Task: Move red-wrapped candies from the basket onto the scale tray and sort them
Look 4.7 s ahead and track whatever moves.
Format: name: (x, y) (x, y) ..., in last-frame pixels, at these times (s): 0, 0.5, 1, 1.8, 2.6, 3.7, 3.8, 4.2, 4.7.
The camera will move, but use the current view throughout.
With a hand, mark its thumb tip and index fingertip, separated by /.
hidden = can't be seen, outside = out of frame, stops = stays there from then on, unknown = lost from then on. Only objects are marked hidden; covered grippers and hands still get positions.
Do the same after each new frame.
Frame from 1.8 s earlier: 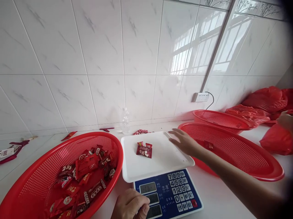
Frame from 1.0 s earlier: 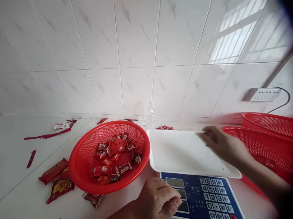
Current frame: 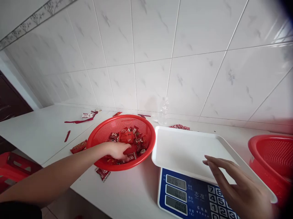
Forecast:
red and white wrapped candy: hidden (134, 156) (139, 145) (198, 160) (190, 160) (190, 159) (191, 160) (191, 159) (190, 156)
handful of red patterned candies: hidden hidden hidden hidden hidden hidden hidden (142, 140) (170, 141)
left hand: (129, 162)/(131, 152) (133, 158)/(136, 152) (140, 146)/(141, 138) (152, 127)/(154, 126) (142, 146)/(141, 143) (149, 151)/(150, 144) (148, 153)/(149, 145) (146, 143)/(145, 142) (177, 138)/(175, 136)
right hand: (210, 166)/(205, 160) (210, 171)/(203, 162) (206, 168)/(200, 161) (204, 166)/(200, 156) (200, 170)/(192, 162) (199, 172)/(190, 163) (199, 172)/(190, 164) (200, 172)/(191, 165) (199, 166)/(191, 161)

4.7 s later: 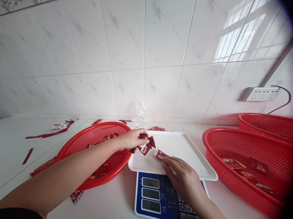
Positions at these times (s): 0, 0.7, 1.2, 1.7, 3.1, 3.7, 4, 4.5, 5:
red and white wrapped candy: (161, 155) (170, 156) (171, 156) (171, 155) (166, 159) stops
handful of red patterned candies: (146, 144) (159, 153) (153, 154) stops
small red wrapped candy: hidden hidden hidden hidden hidden hidden hidden (114, 144) (138, 140)
left hand: (150, 141)/(148, 139) (161, 161)/(160, 141) (115, 157)/(118, 148) (123, 149)/(120, 150) (167, 144)/(158, 134) (122, 151)/(119, 150) (105, 177)/(105, 172) (119, 148)/(121, 142) (142, 145)/(142, 140)
right hand: (166, 163)/(161, 160) (171, 158)/(166, 153) (169, 160)/(165, 155) (171, 159)/(165, 154) (174, 158)/(167, 151) (173, 161)/(169, 155) (171, 163)/(167, 156) (172, 163)/(168, 157) (175, 159)/(169, 155)

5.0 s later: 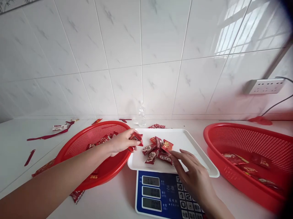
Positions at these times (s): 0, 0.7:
small red wrapped candy: (136, 139) (157, 140)
left hand: (141, 143)/(141, 139) (120, 143)/(118, 131)

